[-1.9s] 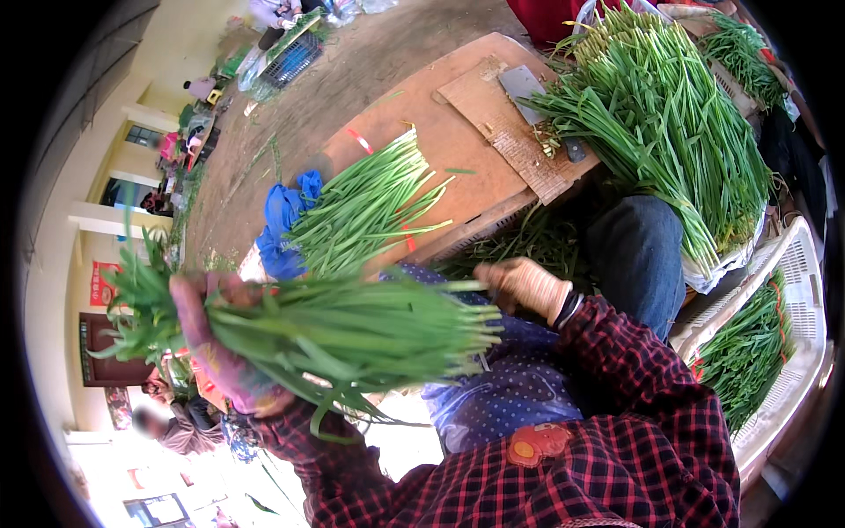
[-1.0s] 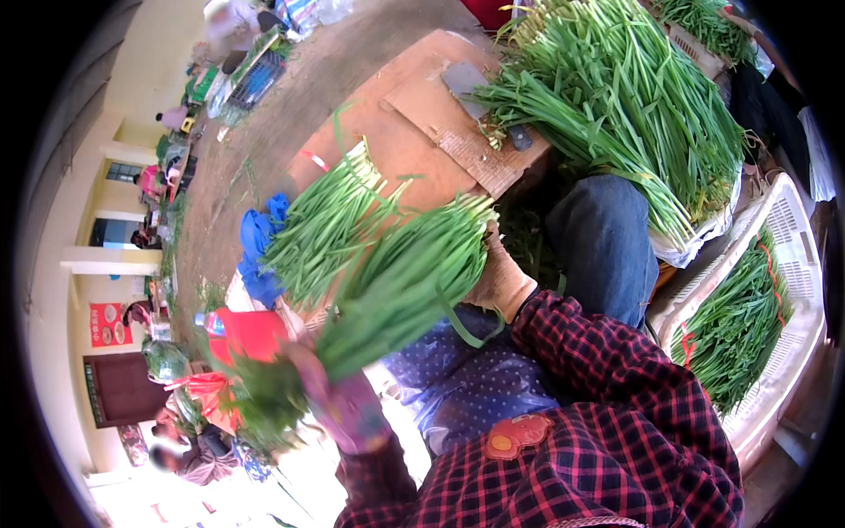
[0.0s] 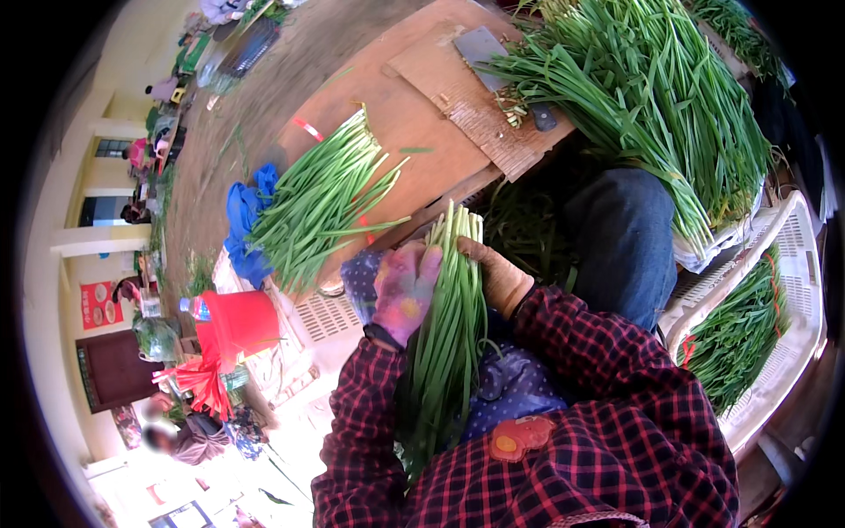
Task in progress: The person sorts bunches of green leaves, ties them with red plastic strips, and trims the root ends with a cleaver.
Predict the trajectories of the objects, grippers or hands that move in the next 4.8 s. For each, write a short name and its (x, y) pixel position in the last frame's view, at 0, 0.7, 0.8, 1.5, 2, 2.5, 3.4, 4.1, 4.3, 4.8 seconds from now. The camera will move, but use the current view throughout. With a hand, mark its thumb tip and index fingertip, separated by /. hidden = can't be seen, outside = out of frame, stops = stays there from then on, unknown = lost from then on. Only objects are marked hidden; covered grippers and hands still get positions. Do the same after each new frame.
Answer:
bunch of green garlic chives: (445, 337) (445, 337) (442, 340) (492, 298) (148, 147) (307, 195) (313, 195) (315, 224) (312, 226) (314, 200)
blue cloth: (246, 222) (246, 222) (246, 222) (246, 222) (246, 222) (246, 222) (246, 222) (246, 222) (248, 228) (291, 64)
left hand: (437, 257)/(423, 246) (475, 335)/(449, 272) (480, 348)/(462, 273) (440, 363)/(449, 316) (304, 280)/(179, 267) (358, 206)/(312, 160) (343, 201)/(328, 152) (373, 203)/(345, 176) (373, 203)/(345, 173) (361, 192)/(327, 154)
right hand: (463, 242)/(436, 245) (443, 278)/(432, 190) (451, 296)/(411, 211) unknown

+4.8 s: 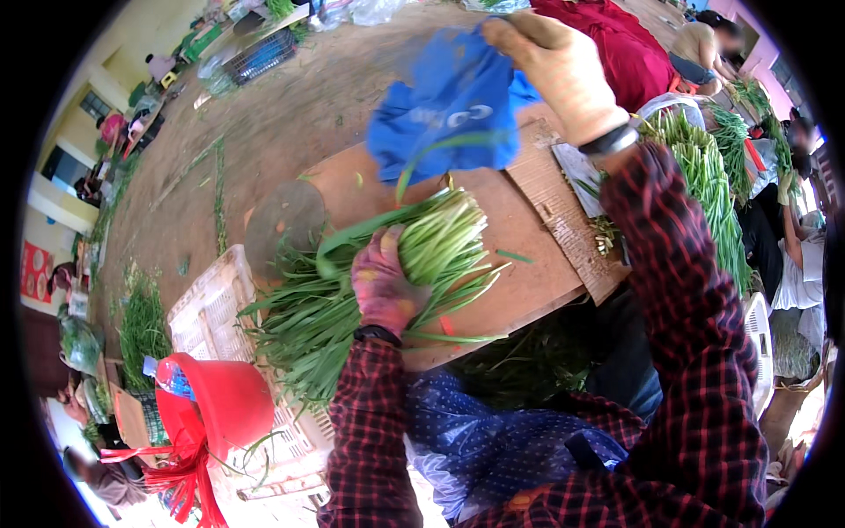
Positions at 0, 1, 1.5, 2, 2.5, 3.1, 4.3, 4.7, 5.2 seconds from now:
bunch of green garlic chives: (363, 277) (363, 277) (365, 272) (357, 286) (374, 277) (376, 269) stops
blue cloth: (449, 108) (493, 184) (501, 174) (468, 173) (499, 190) (488, 172) (494, 178) (471, 181) (484, 203)
left hand: (423, 282)/(397, 227) (413, 288)/(384, 228) (419, 284)/(387, 224) (410, 290)/(380, 232) (413, 286)/(395, 228) (408, 285)/(389, 225) (405, 290)/(394, 238) (409, 296)/(412, 248) (414, 299)/(418, 250)
right hand: (488, 38)/(491, 19) (469, 247)/(459, 233) (525, 215)/(513, 207) (439, 248)/(431, 228) (515, 240)/(508, 226) (496, 222)/(496, 221) (519, 171)/(499, 163) (455, 227)/(448, 195) (482, 241)/(476, 223)

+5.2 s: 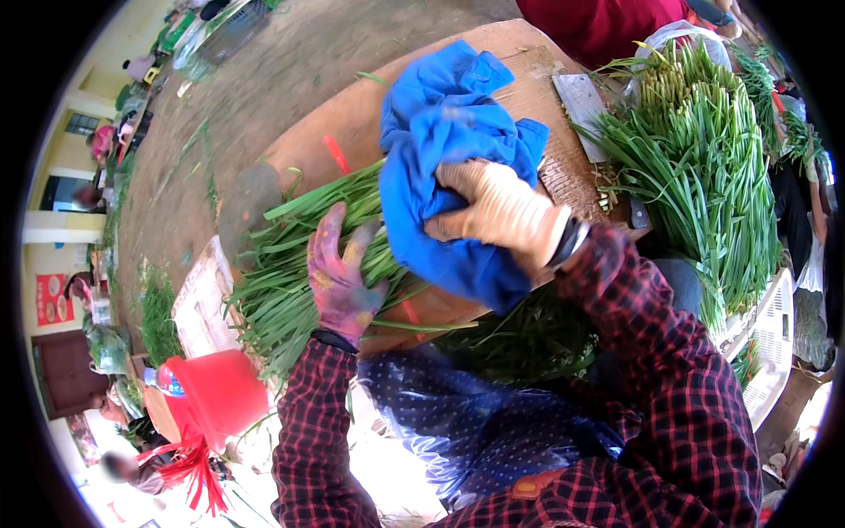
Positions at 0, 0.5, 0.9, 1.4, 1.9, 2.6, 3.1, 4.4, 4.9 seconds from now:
blue cloth: (452, 158) (452, 156) (468, 157) (455, 149) (445, 140) (441, 142) (449, 152) (521, 71) (521, 71)
left hand: (381, 277)/(373, 226) (375, 274)/(359, 223) (375, 269)/(354, 216) (374, 268)/(349, 219) (371, 271)/(357, 224) (373, 272)/(358, 232) (375, 273)/(361, 227) (364, 261)/(340, 201) (358, 254)/(340, 197)
right hand: (443, 209)/(436, 187) (445, 237)/(427, 210) (477, 193)/(466, 170) (473, 141)/(462, 125) (416, 196)/(412, 167) (393, 191)/(387, 166) (421, 184)/(419, 158) (463, 242)/(474, 225) (419, 219)/(434, 197)

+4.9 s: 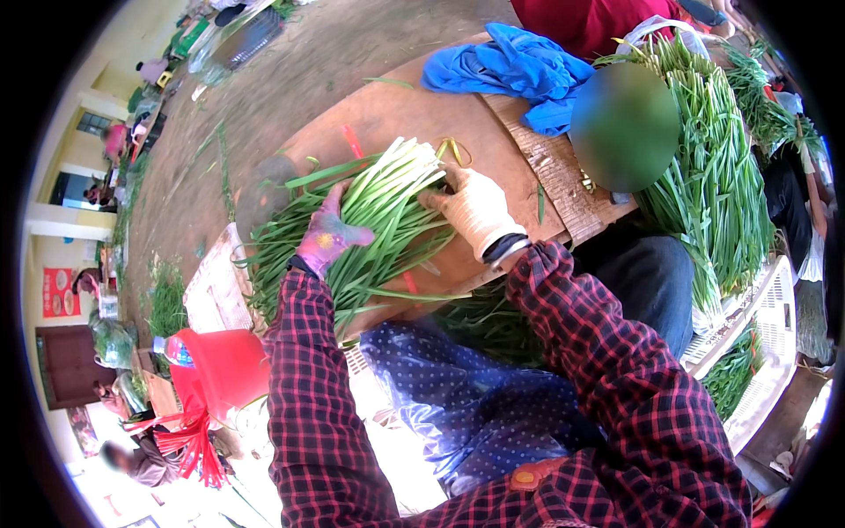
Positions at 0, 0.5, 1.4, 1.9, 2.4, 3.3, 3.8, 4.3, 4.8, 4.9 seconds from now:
left hand: (369, 231)/(354, 182) (374, 229)/(353, 181) (384, 239)/(354, 184) (384, 239)/(356, 184) (396, 249)/(360, 184) (394, 238)/(360, 184) (395, 238)/(360, 182) (407, 253)/(369, 185) (400, 247)/(365, 181) (396, 252)/(362, 183)
right hand: (425, 198)/(438, 181) (444, 194)/(452, 191) (468, 184)/(481, 179) (508, 190)/(516, 176) (431, 212)/(445, 211) (463, 265)/(453, 252) (467, 253)/(459, 241) (450, 223)/(457, 213) (450, 270)/(451, 255) (442, 248)/(446, 233)

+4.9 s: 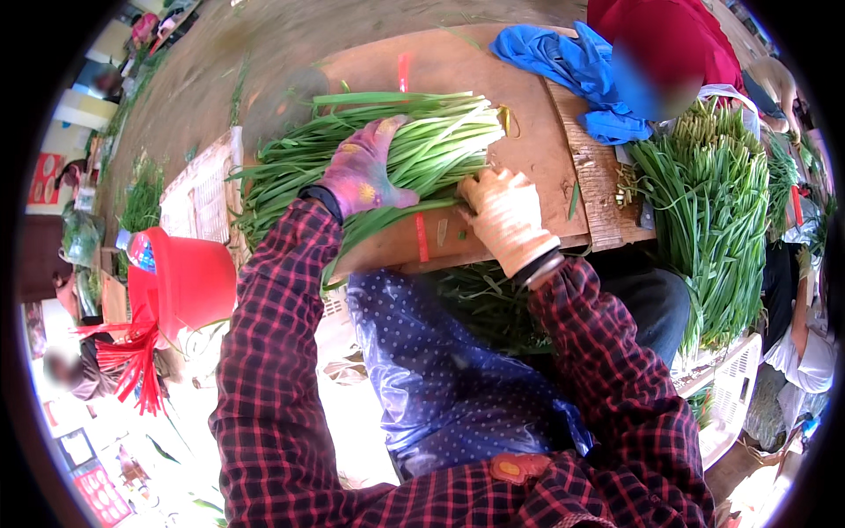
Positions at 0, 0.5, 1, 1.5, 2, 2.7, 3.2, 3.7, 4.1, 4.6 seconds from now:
red plastic strip: (404, 73) (404, 73) (404, 73) (419, 192) (412, 171) (411, 168) (419, 186) (427, 190) (420, 183) (412, 179)
left hand: (415, 199)/(403, 119) (416, 209)/(410, 120) (420, 197)/(406, 128) (426, 197)/(415, 126) (428, 200)/(409, 108) (430, 199)/(410, 108) (430, 199)/(406, 123) (430, 194)/(408, 127) (437, 195)/(418, 105) (427, 199)/(423, 122)
right hand: (463, 211)/(471, 197) (472, 241)/(480, 218) (420, 185)/(437, 174) (430, 100)/(438, 100) (408, 101)/(415, 95) (416, 97)/(423, 91) (390, 106)/(402, 99) (361, 119)/(371, 114) (418, 72)/(396, 60) outside

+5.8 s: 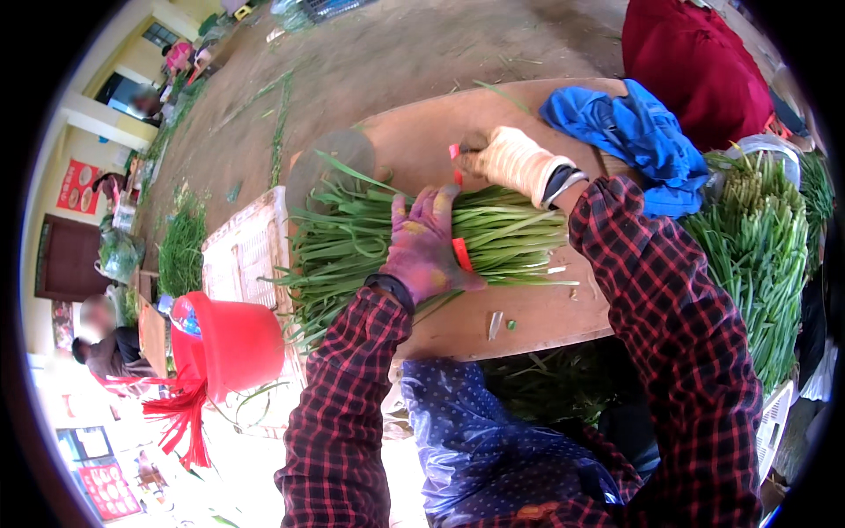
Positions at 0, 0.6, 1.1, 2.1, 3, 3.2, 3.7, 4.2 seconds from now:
bunch of green garlic chives: (416, 240) (480, 314) (489, 277) (501, 276) (496, 282) (510, 293) (473, 348) (224, 163)
red plastic strip: (461, 248) (535, 295) (534, 276) (511, 254) (508, 254) (526, 270) (571, 396) (395, 220)
left hand: (481, 282)/(451, 190) (520, 357)/(513, 275) (535, 322)/(530, 261) (512, 298)/(514, 240) (529, 305)/(527, 252) (549, 375)/(538, 319) (340, 380)/(367, 300) (287, 218)/(260, 166)
right hand: (452, 170)/(458, 158) (557, 309)/(561, 293) (567, 304)/(575, 295) (532, 314)/(535, 301) (516, 289)/(516, 282) (530, 303)/(529, 294) (572, 388)/(584, 369) (427, 185)/(429, 176)

